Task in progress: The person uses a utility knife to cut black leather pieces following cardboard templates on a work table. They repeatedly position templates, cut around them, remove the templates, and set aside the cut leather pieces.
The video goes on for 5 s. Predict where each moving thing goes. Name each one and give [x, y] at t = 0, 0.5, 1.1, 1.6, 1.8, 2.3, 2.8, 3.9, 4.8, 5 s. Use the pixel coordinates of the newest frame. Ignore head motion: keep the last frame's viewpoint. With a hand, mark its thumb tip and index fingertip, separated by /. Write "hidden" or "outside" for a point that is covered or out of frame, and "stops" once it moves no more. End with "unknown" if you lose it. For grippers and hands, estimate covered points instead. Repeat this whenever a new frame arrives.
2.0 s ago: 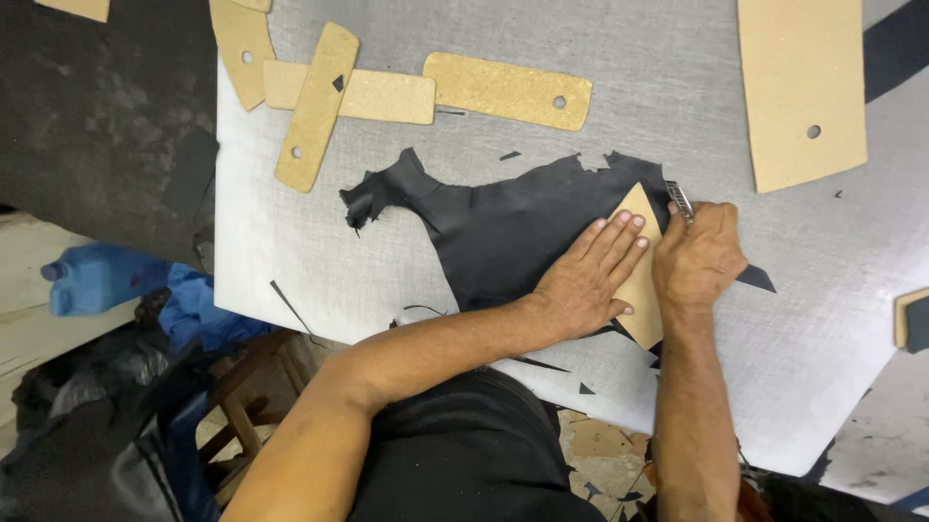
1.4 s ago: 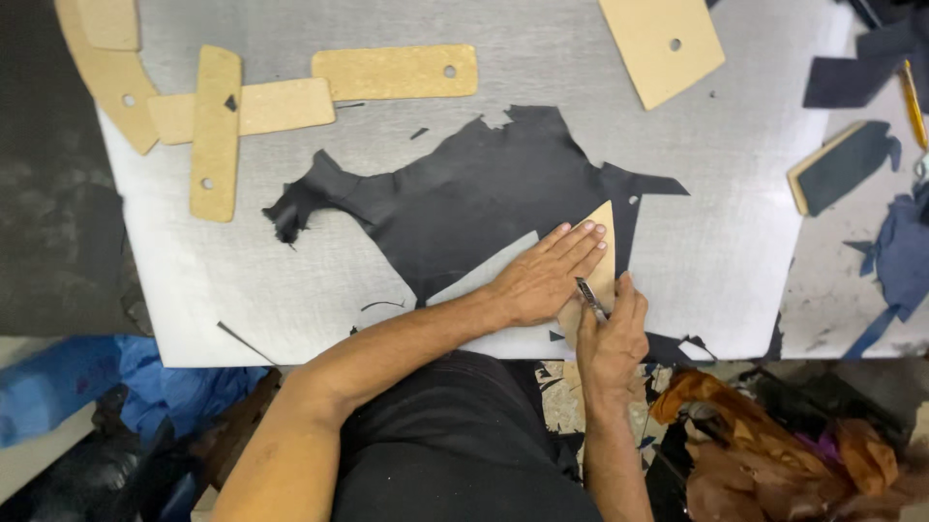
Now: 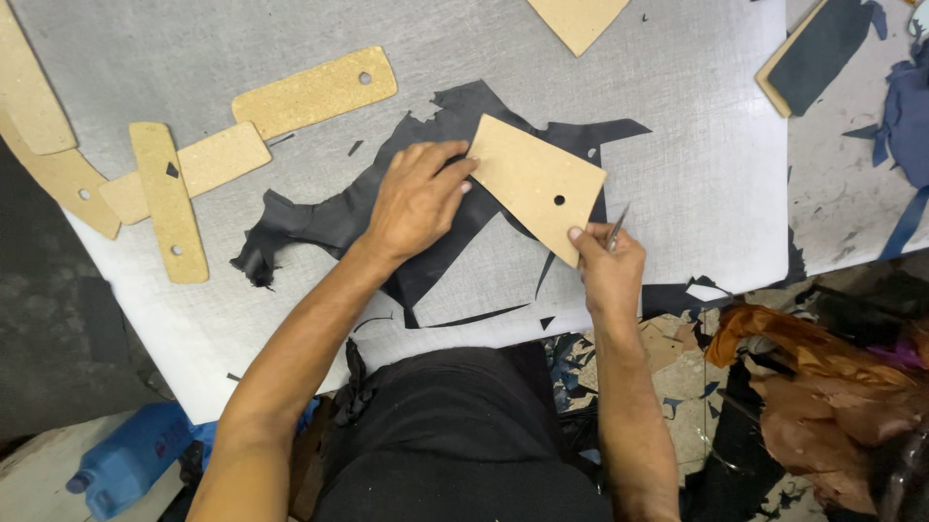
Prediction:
metal utility knife: [617, 229] [598, 210] [558, 247] [552, 214] [558, 209] [533, 213] [540, 213] [537, 230] [477, 68] [483, 68]
trapezoid cardboard template: [537, 184] [532, 172] [523, 186] [516, 167] [512, 166] [506, 159] [503, 152] [497, 145] [509, 144] [507, 142]
left hand: [465, 187]/[472, 164] [481, 169]/[489, 145] [455, 152]/[469, 135] [446, 156]/[454, 131] [457, 156]/[453, 121] [442, 152]/[440, 123] [328, 134]/[330, 119] [493, 186]/[481, 130] [532, 184]/[498, 122] [531, 185]/[499, 121]
right hand: [574, 232]/[579, 234] [563, 222]/[580, 227] [575, 240]/[570, 228] [562, 213]/[565, 195] [560, 213]/[568, 198] [538, 211]/[554, 191] [541, 212]/[558, 186] [535, 233]/[547, 193] [474, 99]/[443, 85] [486, 95]/[455, 84]

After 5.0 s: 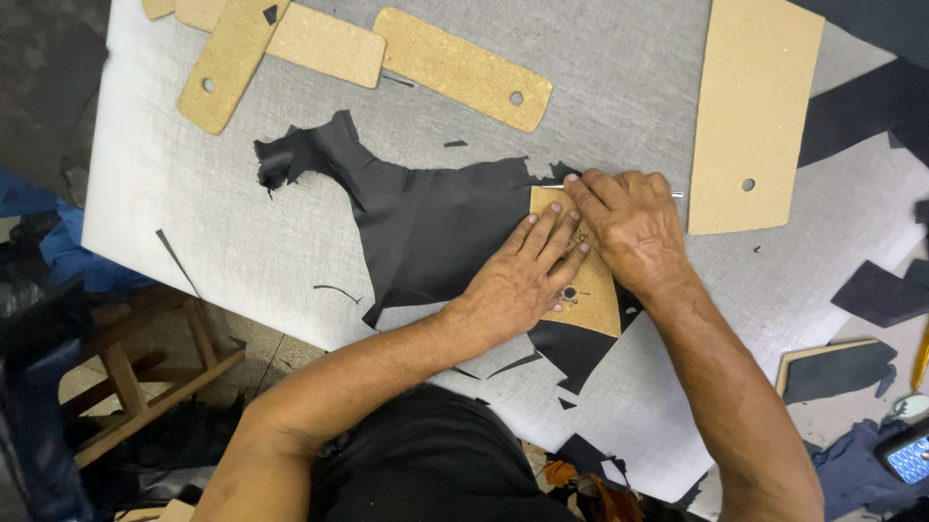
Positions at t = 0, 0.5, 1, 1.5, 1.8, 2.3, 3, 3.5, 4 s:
metal utility knife: [607, 191] [607, 217] [620, 368] [592, 413] [535, 243] [530, 308] [590, 327] [628, 464] [575, 330]
trapezoid cardboard template: [575, 261] [571, 262] [572, 261] [577, 271] [594, 268] [580, 270] [576, 252] [577, 261] [891, 231]
left hand: [565, 308]/[583, 239] [565, 309]/[584, 230] [566, 308]/[582, 226] [589, 219]/[598, 210] [613, 191]/[612, 190] [585, 203]/[594, 201] [547, 282]/[578, 215] [543, 276]/[595, 205] [851, 230]/[823, 230]
right hand: [590, 212]/[574, 182] [621, 249]/[618, 213] [625, 401]/[627, 369] [636, 447]/[613, 410] [536, 246]/[547, 227] [530, 335]/[537, 306] [604, 339]/[579, 315] [602, 476]/[592, 462] [576, 327]/[587, 331]

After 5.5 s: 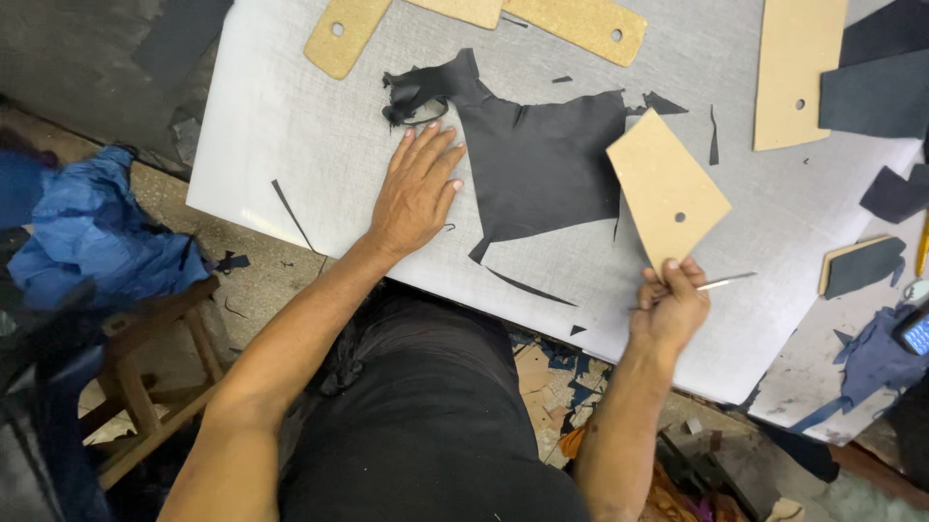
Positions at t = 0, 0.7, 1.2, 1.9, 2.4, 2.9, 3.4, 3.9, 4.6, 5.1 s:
metal utility knife: [718, 283] [659, 228] [556, 263] [564, 260] [566, 261] [570, 264] [561, 261] [623, 257] [680, 182] [502, 148]
trapezoid cardboard template: [666, 188] [550, 180] [537, 174] [531, 176] [533, 176] [532, 178] [528, 173] [537, 172] [536, 177] [527, 175]
left hand: [461, 183]/[462, 148] [480, 220]/[485, 191] [471, 209]/[470, 183] [465, 209]/[462, 177] [481, 213]/[466, 170] [478, 209]/[469, 179] [474, 205]/[467, 175] [515, 224]/[503, 190] [562, 261]/[554, 199] [566, 264]/[557, 199]
right hand: [670, 265]/[673, 253] [627, 222]/[641, 208] [580, 267]/[573, 232] [570, 258]/[568, 236] [570, 261]/[569, 236] [571, 262]/[569, 237] [567, 260]/[567, 242] [606, 259]/[615, 233] [676, 209]/[689, 179] [534, 164]/[512, 138]

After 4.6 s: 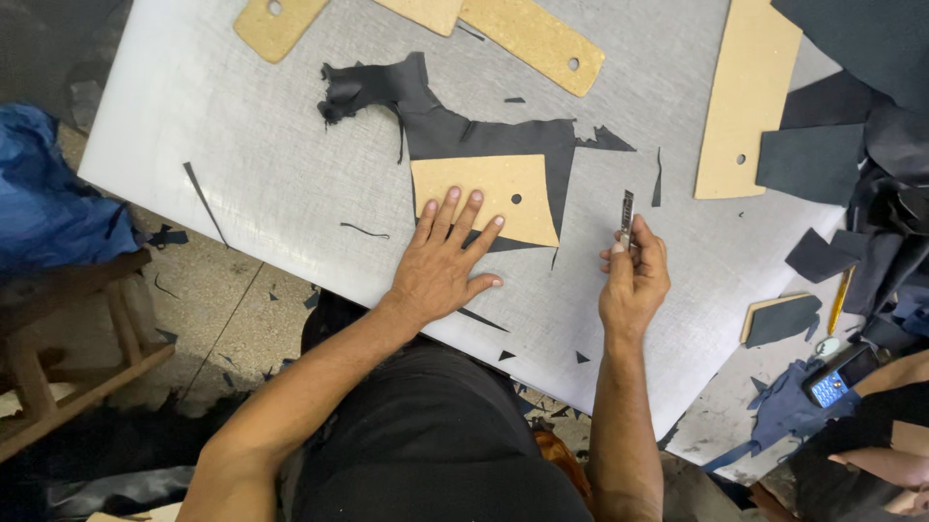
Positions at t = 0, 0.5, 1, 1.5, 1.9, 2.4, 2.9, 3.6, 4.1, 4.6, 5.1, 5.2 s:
metal utility knife: [626, 220] [451, 162] [598, 156] [545, 180] [505, 203] [447, 237] [427, 256] [494, 241] [566, 268] [691, 283] [669, 232] [597, 273]
trapezoid cardboard template: [486, 196] [471, 192] [485, 199] [481, 194] [487, 194] [494, 199] [500, 205] [501, 198] [516, 191] [507, 51] stops
trapezoid black leather piece: [810, 162] [810, 162] [810, 162] [810, 162] [810, 162] [810, 162] [810, 162] [810, 162] [810, 162] [810, 162] [728, 206] [644, 236]
trapezoid black leather piece: hidden hidden hidden hidden hidden hidden hidden hidden hidden [604, 248] [589, 250] [573, 255]
left hand: [503, 284]/[502, 220] [506, 287]/[505, 220] [508, 287]/[512, 225] [511, 277]/[526, 207] [495, 249]/[515, 204] [503, 188]/[510, 185] [504, 203]/[514, 208] [470, 194]/[519, 195] [450, 217]/[510, 174] [497, 161]/[500, 147] [554, 226]/[539, 220] [542, 212]/[542, 204]
right hand: [619, 247]/[635, 218] [482, 183]/[462, 153] [626, 170]/[604, 143] [550, 222]/[553, 190] [623, 233]/[600, 204] [453, 259]/[454, 228] [433, 286]/[439, 257] [511, 263]/[493, 237] [562, 264]/[581, 247] [679, 287]/[712, 280] [680, 238]/[692, 204] [598, 266]/[599, 233]

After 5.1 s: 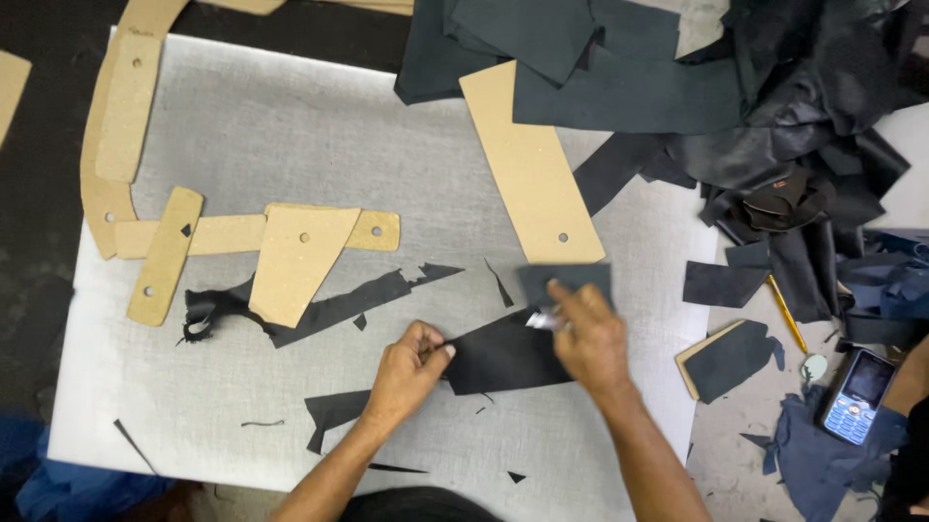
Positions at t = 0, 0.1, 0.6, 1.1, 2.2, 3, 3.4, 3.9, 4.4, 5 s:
metal utility knife: [544, 319] [483, 386] [588, 304] [583, 322] [507, 438] outside [649, 458] [749, 325] stops
trapezoid cardboard template: [300, 258] [300, 258] [300, 258] [300, 258] [385, 344] outside hidden hidden hidden hidden
large irregular black leather sheet: [327, 312] [327, 312] [327, 312] [327, 312] [327, 312] [327, 312] [485, 394] hidden hidden hidden
trapezoid black leather piece: [566, 283] [507, 338] [559, 291] [527, 15] [535, 33] stops
trapezoid black leather piece: [501, 355] [486, 366] [558, 302] [518, 29] hidden hidden hidden hidden hidden hidden
wide yellow cardboard strip template: [363, 229] [363, 229] [363, 229] [363, 229] [363, 229] [363, 229] [363, 229] [363, 229] [351, 219] [234, 121]
pale cardboard strip template: [206, 235] [206, 235] [206, 235] [206, 235] [206, 235] [206, 235] [206, 235] [206, 235] [181, 235] [108, 174]
narrow yellow cardboard strip template: [164, 255] [164, 255] [164, 255] [164, 255] [164, 255] [164, 255] [164, 255] [164, 255] [168, 253] [83, 194]
long curved cardboard template: [99, 160] [99, 160] [99, 160] [99, 160] [99, 160] [99, 160] [99, 160] [99, 160] [91, 172] [124, 134]
left hand: [449, 350]/[439, 347] [432, 341]/[437, 332] [544, 257]/[576, 255] outside [364, 352]/[358, 340] [359, 316]/[360, 265] [477, 451]/[480, 383] [405, 370]/[408, 354] [326, 231]/[325, 196] [225, 147]/[211, 116]
right hand: [568, 317]/[554, 286] [505, 371]/[487, 341] [602, 293]/[606, 277] [597, 297]/[604, 289] [480, 443]/[483, 417] outside [623, 475]/[649, 470] [440, 255]/[460, 246] [483, 346]/[485, 343] [442, 517]/[446, 502]

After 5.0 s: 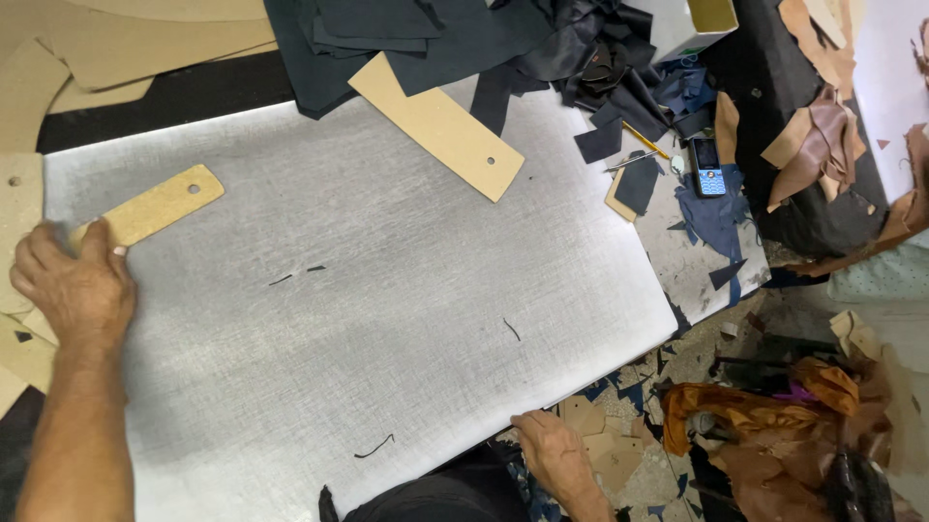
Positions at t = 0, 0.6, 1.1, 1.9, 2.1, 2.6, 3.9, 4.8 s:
small crumpled black leather piece: [636, 109] [636, 109] [636, 109] [647, 101] [663, 108] [602, 199] [529, 247] [528, 252]
wide yellow cardboard strip template: [152, 209] [208, 200] stops
pale cardboard strip template: [41, 319] hidden hidden hidden hidden hidden [140, 275] [140, 275]
narrow yellow cardboard strip template: [23, 352] [138, 353] stops
long curved cardboard template: [14, 290] hidden hidden hidden hidden hidden [120, 330] [120, 330]
left hand: [140, 250]/[106, 229] [461, 457]/[451, 401] [294, 471]/[229, 475] [597, 366]/[594, 334] [562, 307]/[549, 275] [558, 273]/[553, 231] [522, 298]/[484, 258] [476, 251]/[467, 248]
right hand: [523, 431]/[519, 419] [497, 338]/[512, 288] [442, 250]/[441, 212] [660, 116]/[662, 108] [676, 153]/[674, 146] [601, 258]/[597, 242] [552, 232]/[560, 203] [556, 258]/[566, 242]

